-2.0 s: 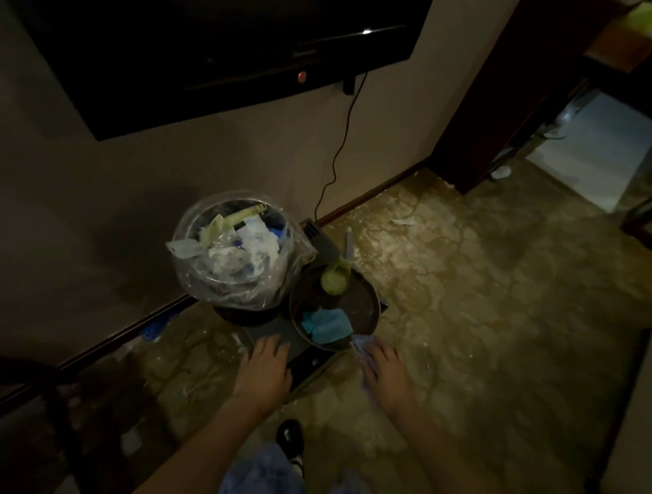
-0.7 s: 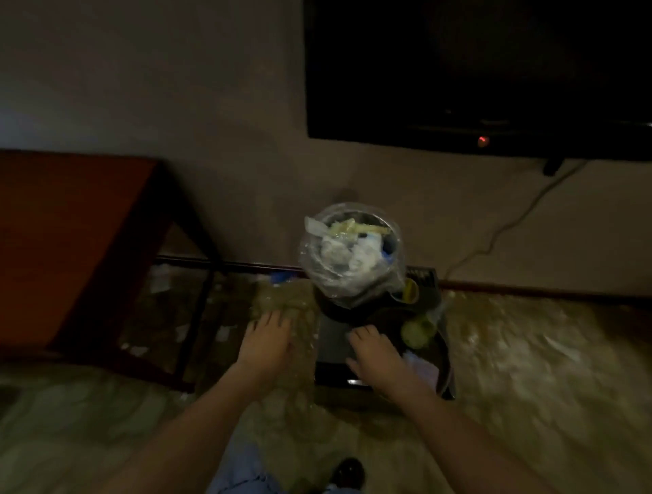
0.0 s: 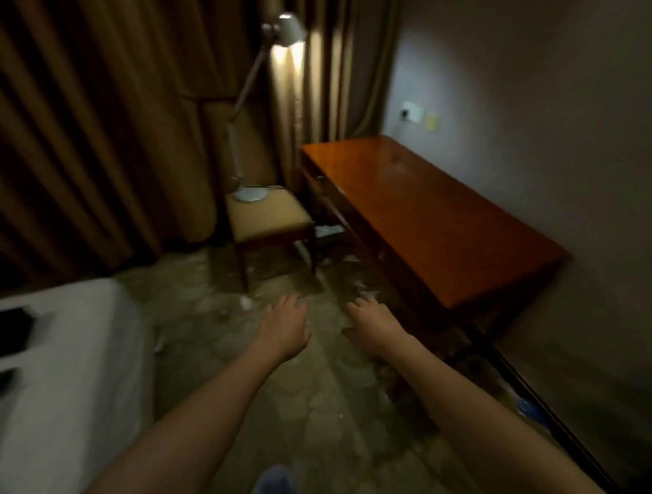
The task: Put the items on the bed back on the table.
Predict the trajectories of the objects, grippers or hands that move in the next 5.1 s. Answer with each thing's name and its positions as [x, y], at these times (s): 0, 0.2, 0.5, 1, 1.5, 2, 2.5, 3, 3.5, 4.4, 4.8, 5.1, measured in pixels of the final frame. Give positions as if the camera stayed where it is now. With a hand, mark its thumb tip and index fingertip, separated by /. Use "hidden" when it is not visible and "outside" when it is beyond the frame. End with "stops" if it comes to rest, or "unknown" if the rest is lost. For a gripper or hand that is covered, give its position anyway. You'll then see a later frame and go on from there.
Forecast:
dark tissue box: [12, 331] [12, 331] [12, 331] [12, 331] [12, 331] [12, 331] outside outside outside [291, 232] [367, 247] [421, 226]
clear glass ashtray: hidden outside outside outside outside outside outside outside outside [259, 217] [341, 226] [398, 210]
left hand: [300, 319]/[296, 294] [194, 333]/[185, 312] [42, 377]/[24, 361] outside outside outside outside outside outside [246, 216]/[250, 212] [332, 216]/[335, 216] [389, 200]/[393, 201]
right hand: [331, 323]/[332, 300] [231, 321]/[230, 299] [101, 337]/[113, 326] [44, 292]/[42, 286] outside outside outside outside outside [308, 226]/[322, 209] [385, 241]/[403, 229] [434, 225]/[452, 217]

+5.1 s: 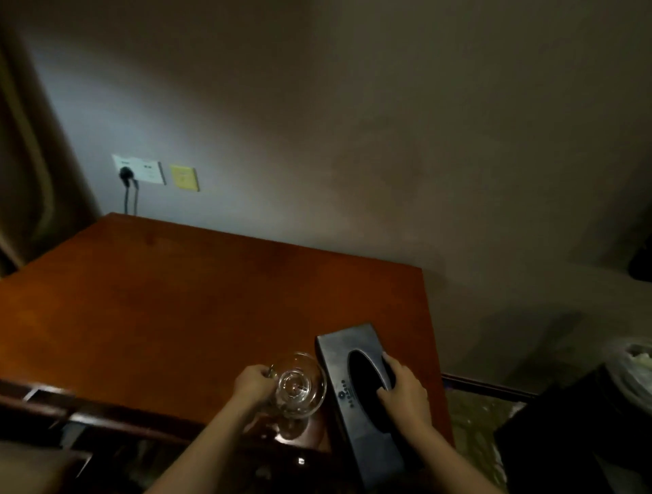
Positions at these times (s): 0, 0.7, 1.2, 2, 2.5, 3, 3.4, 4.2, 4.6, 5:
dark tissue box: [367, 402] [359, 323] [366, 310] [371, 306] [390, 276] [390, 265] stops
clear glass ashtray: [295, 385] [295, 319] [301, 313] [296, 311] [296, 311] [296, 311] [296, 311] [353, 311] [389, 300] [387, 299]
left hand: [270, 381]/[278, 380] [276, 315]/[283, 312] [284, 318]/[288, 313] [338, 297]/[332, 276] [359, 279]/[353, 271] [357, 269]/[352, 266] [282, 296]/[278, 300] [335, 303]/[341, 303] [371, 296]/[378, 295] [368, 295]/[375, 293]
right hand: [381, 384]/[384, 348] [369, 305]/[363, 283] [373, 295]/[363, 276] [379, 341]/[418, 322] [420, 301]/[427, 283] [422, 286]/[424, 273] [376, 315]/[374, 305] [369, 316]/[368, 311] [408, 306]/[406, 301] [404, 302]/[401, 302]

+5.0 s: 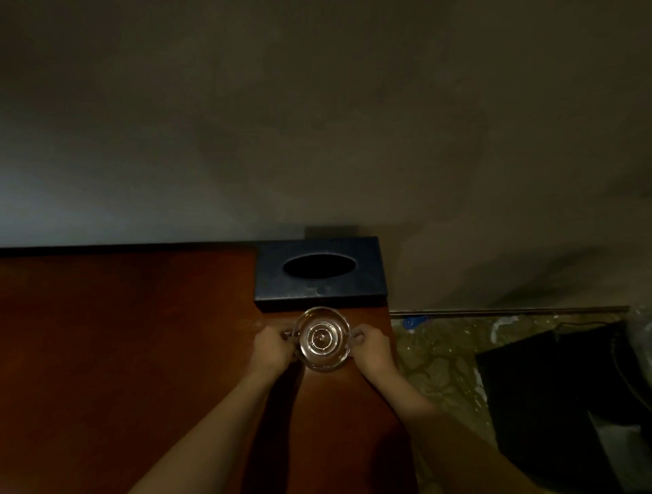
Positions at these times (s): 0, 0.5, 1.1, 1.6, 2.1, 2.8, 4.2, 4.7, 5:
clear glass ashtray: [323, 338] [357, 337] stops
left hand: [291, 341]/[303, 331] [325, 338]/[334, 334] [331, 432]/[322, 430] outside unknown
right hand: [351, 338]/[344, 341] [388, 339]/[385, 337] [428, 460]/[423, 452] outside unknown

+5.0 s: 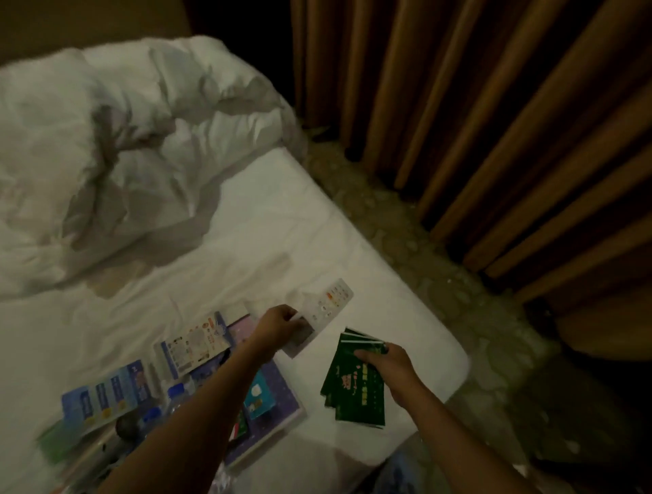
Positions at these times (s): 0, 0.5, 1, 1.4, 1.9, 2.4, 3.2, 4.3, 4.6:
white remote control: [319, 317] outside hidden hidden hidden hidden hidden hidden hidden
bunch of green packets: [357, 379] outside hidden hidden hidden hidden hidden hidden hidden
left hand: [302, 319]/[301, 321] [585, 486]/[578, 468] unknown
right hand: [352, 353]/[357, 349] outside unknown

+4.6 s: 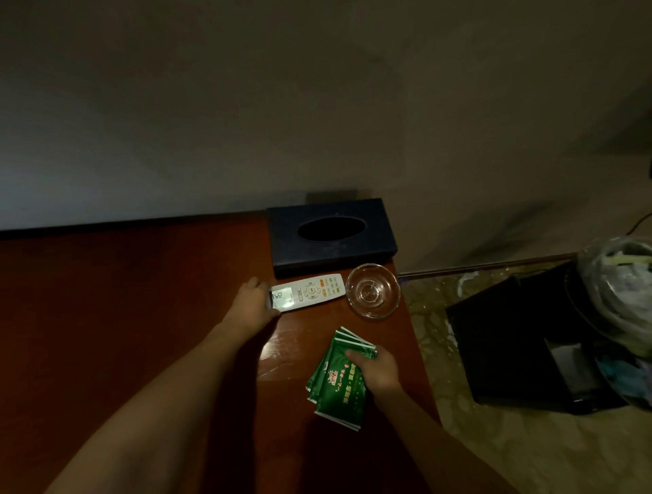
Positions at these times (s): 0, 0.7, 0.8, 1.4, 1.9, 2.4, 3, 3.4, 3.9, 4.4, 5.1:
bunch of green packets: [342, 379] [322, 352] [319, 353] [310, 349] [303, 346] [331, 232] [331, 226] stops
left hand: [279, 306]/[269, 279] [309, 380]/[300, 358] [309, 383]/[301, 358] [285, 362]/[290, 350] [278, 340]/[279, 327] [306, 222]/[302, 228] [297, 223]/[289, 218] [348, 286]/[345, 278] outside unknown
right hand: [346, 353]/[354, 349] [332, 333]/[340, 323] [331, 337]/[339, 326] [334, 360]/[334, 339] [329, 349]/[326, 332] [351, 227]/[355, 235] [360, 222]/[367, 219] [429, 313]/[431, 303] outside unknown

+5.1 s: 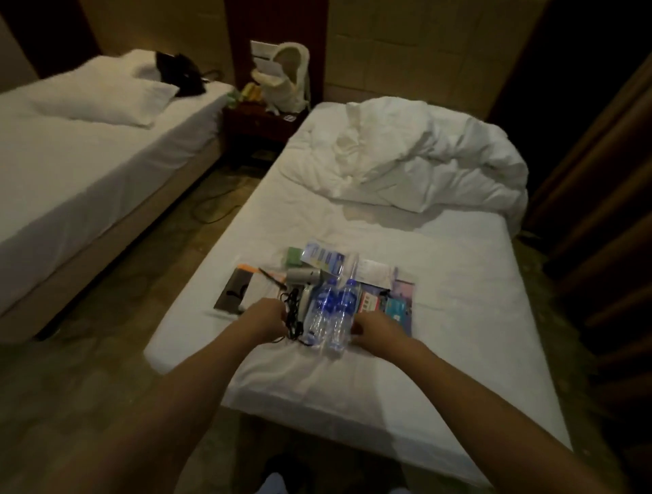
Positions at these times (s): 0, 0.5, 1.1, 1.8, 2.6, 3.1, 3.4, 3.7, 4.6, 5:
blue acrylic sign stand: [323, 258] [323, 258] [324, 260] [326, 245] [409, 229] outside hidden hidden hidden hidden
white acrylic sign stand: [373, 273] [373, 273] [376, 272] [373, 264] [490, 258] outside hidden hidden hidden hidden
left hand: [285, 321]/[281, 314] [319, 256]/[315, 255] [311, 253]/[301, 253] [312, 238]/[312, 238] [418, 200]/[418, 201] outside unknown
right hand: [353, 334]/[356, 330] [390, 281]/[394, 284] [388, 273]/[397, 277] [383, 265]/[384, 267] [524, 258]/[526, 260] unknown

